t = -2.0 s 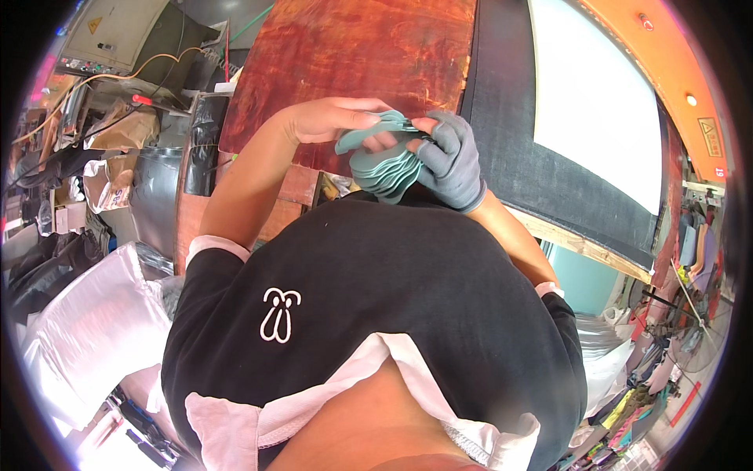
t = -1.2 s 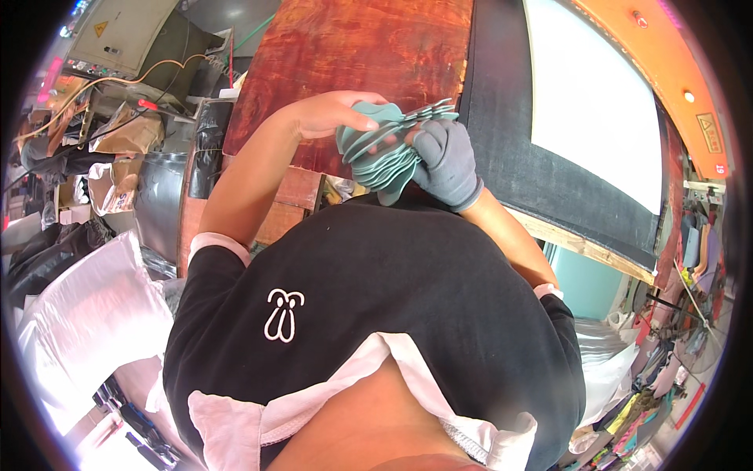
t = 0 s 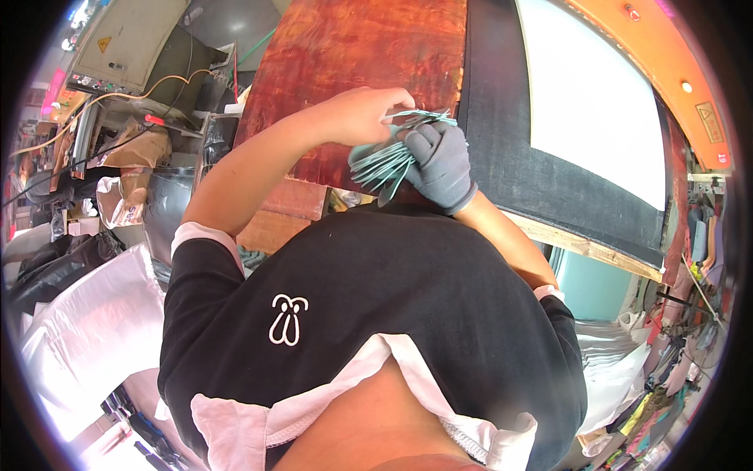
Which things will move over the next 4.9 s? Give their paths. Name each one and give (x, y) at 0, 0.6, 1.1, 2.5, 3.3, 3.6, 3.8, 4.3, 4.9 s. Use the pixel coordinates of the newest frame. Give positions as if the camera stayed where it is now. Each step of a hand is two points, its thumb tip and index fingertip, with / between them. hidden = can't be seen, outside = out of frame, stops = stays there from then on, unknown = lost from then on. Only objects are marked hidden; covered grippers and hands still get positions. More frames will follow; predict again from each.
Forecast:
stack of teal die-cut pieces: (391, 155) (392, 159) (388, 172) (399, 153) (386, 138) (387, 84) (332, 89) (283, 138) (304, 187)
left hand: (386, 128)/(407, 112) (361, 58)/(378, 42) (359, 59)/(382, 45) (381, 188)/(390, 139) (371, 131)/(385, 106) (391, 123)/(388, 100) (362, 95)/(360, 79) (302, 135)/(300, 105) (305, 180)/(319, 133)
right hand: (404, 161)/(405, 139) (408, 163)/(408, 140) (403, 164)/(404, 150) (414, 157)/(406, 131) (396, 148)/(412, 124) (393, 94)/(414, 75) (357, 109)/(370, 87) (302, 177)/(287, 136) (287, 147)/(291, 126)

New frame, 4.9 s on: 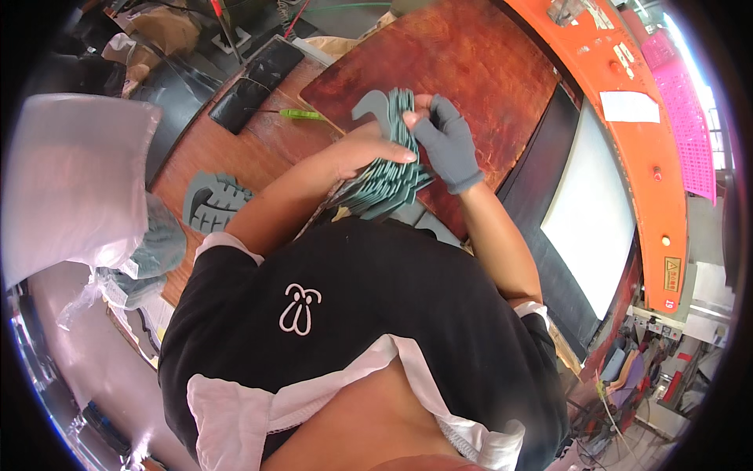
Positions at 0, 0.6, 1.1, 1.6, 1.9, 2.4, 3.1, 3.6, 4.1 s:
stack of teal die-cut pieces: (391, 159) (312, 119) (226, 195) (222, 239) (211, 203) (465, 238) (521, 314) (493, 316) (480, 292)
green air blow gun: (300, 114) (300, 114) (300, 114) (291, 124) (298, 161) (458, 336) (455, 428) (462, 411) (453, 413)
left hand: (415, 156)/(429, 125) (324, 119)/(324, 88) (209, 190)/(216, 167) (213, 258)/(220, 236) (214, 202)/(216, 177) (484, 230)/(489, 226) (550, 311)/(552, 304) (515, 322)/(527, 304) (471, 318)/(498, 292)
right hand: (404, 117)/(408, 102) (371, 179)/(382, 142) (307, 162)/(316, 137) (299, 127)/(303, 118) (305, 190)/(308, 165) (440, 327)/(428, 281) (437, 413)/(436, 396) (440, 396)/(443, 385) (430, 398)/(437, 383)

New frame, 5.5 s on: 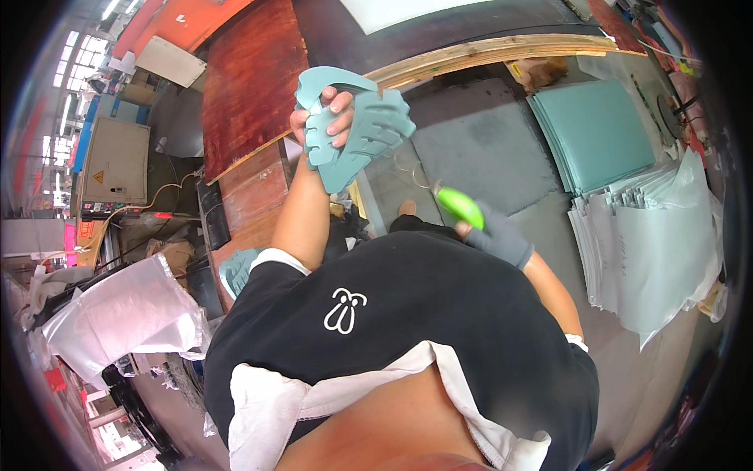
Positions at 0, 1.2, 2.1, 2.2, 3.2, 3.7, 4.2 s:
stack of teal die-cut pieces: (353, 127) (343, 126) (340, 106) (340, 104) (356, 74) (357, 101) (358, 111)
green air blow gun: (459, 207) (449, 209) (460, 195) (448, 211) (460, 184) (475, 175) (438, 204)
left hand: (301, 118)/(324, 96) (378, 130)/(383, 123) (306, 78)/(313, 80) (309, 75)/(314, 77) (319, 54)/(343, 46) (339, 73)/(337, 72) (348, 85)/(350, 89)
right hand: (458, 226)/(463, 214) (448, 232)/(456, 215) (452, 220)/(458, 205) (445, 228)/(452, 209) (447, 212)/(457, 201) (471, 188)/(473, 186) (451, 207)/(457, 198)

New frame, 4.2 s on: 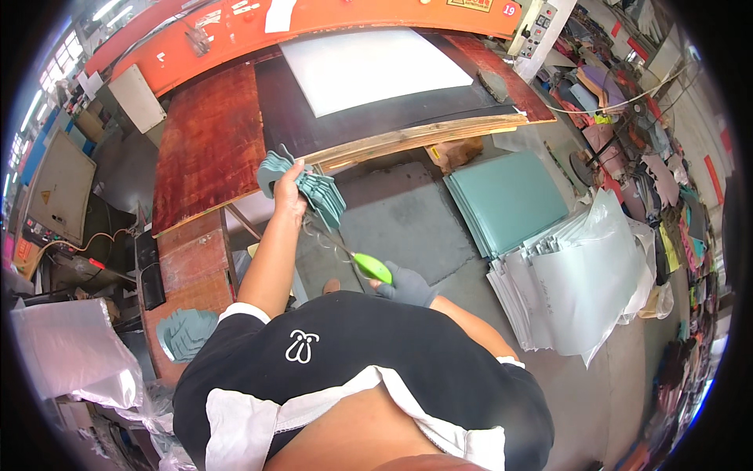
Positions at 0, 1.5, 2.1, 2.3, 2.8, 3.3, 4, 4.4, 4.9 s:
stack of teal die-cut pieces: (305, 186) (189, 211) (205, 181) (221, 160) (263, 140) (235, 158) (188, 185) (168, 249) (162, 275)
green air blow gun: (372, 268) (454, 107) (481, 100) (490, 97) (479, 85) (488, 130) (321, 102) (242, 181) (248, 147)
left hand: (299, 161)/(300, 165) (181, 206)/(187, 205) (197, 174)/(201, 177) (212, 156)/(216, 160) (254, 133)/(256, 138) (224, 151)/(229, 153) (181, 184)/(186, 183) (166, 246)/(170, 244) (158, 267)/(163, 265)
right hand: (384, 269)/(388, 263) (444, 107)/(440, 121) (474, 99)/(472, 110) (484, 95)/(480, 104) (475, 85)/(473, 95) (488, 129)/(483, 142) (316, 109)/(319, 122) (243, 186)/(258, 193) (246, 162)/(256, 172)

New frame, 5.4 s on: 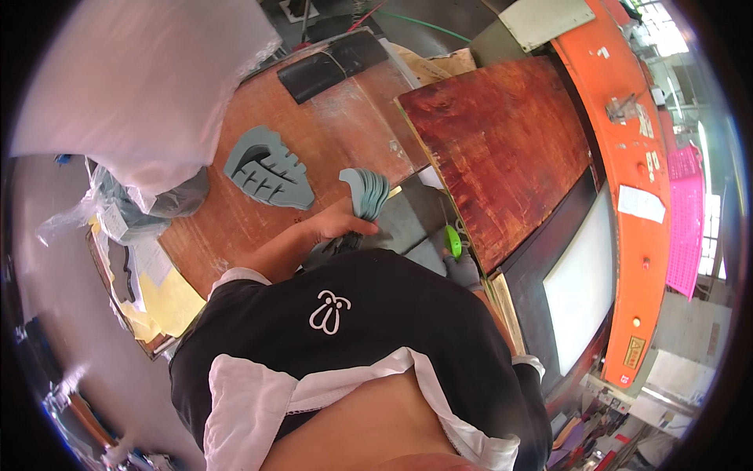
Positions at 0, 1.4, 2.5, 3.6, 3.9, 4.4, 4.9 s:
stack of teal die-cut pieces: (359, 210) (337, 199) (530, 221) (531, 239) (523, 226) (524, 230) (520, 245)
green air blow gun: (453, 241) (401, 127) (405, 135) stops
left hand: (376, 231)/(375, 223) (356, 183)/(356, 183) (533, 225)/(533, 227) (519, 216)/(548, 216) (507, 218)/(525, 195) (514, 221)/(529, 201) (531, 227)/(531, 219)
right hand: (438, 252)/(452, 248) (387, 156)/(402, 146) (513, 249)/(528, 249) (523, 255)/(537, 253) (517, 253)/(534, 248) (518, 258)/(536, 250) (521, 264)/(525, 253)

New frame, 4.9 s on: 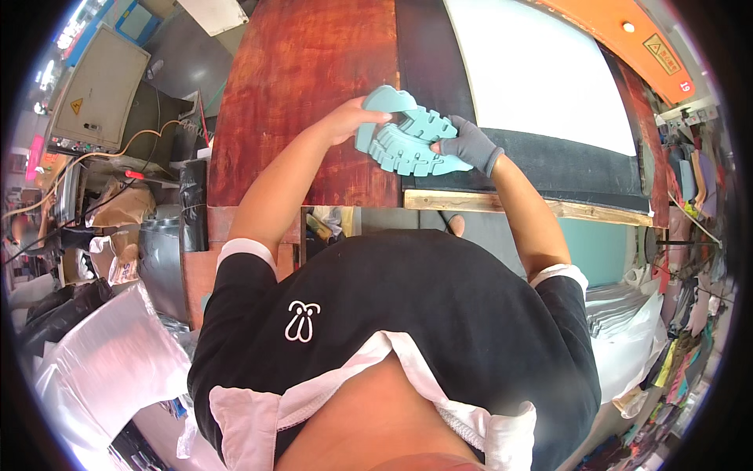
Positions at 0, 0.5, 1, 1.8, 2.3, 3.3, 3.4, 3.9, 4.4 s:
stack of teal die-cut pieces: (408, 137) (388, 163) (236, 311) (241, 305) (235, 306) hidden hidden hidden hidden
left hand: (389, 116)/(393, 104) (356, 152)/(370, 142) (210, 312)/(214, 298) (212, 317)/(214, 311) (211, 331)/(210, 329) (593, 212)/(600, 202) (599, 219)/(605, 211) (642, 238)/(646, 233) (658, 250)/(661, 246)
right hand: (431, 147)/(432, 128) (413, 154)/(406, 139) (242, 297)/(251, 281) (257, 293)/(263, 267) (270, 281)/(277, 257) (575, 279)/(566, 278) (582, 285)/(573, 284) (603, 283)/(596, 285) (628, 294)/(625, 294)

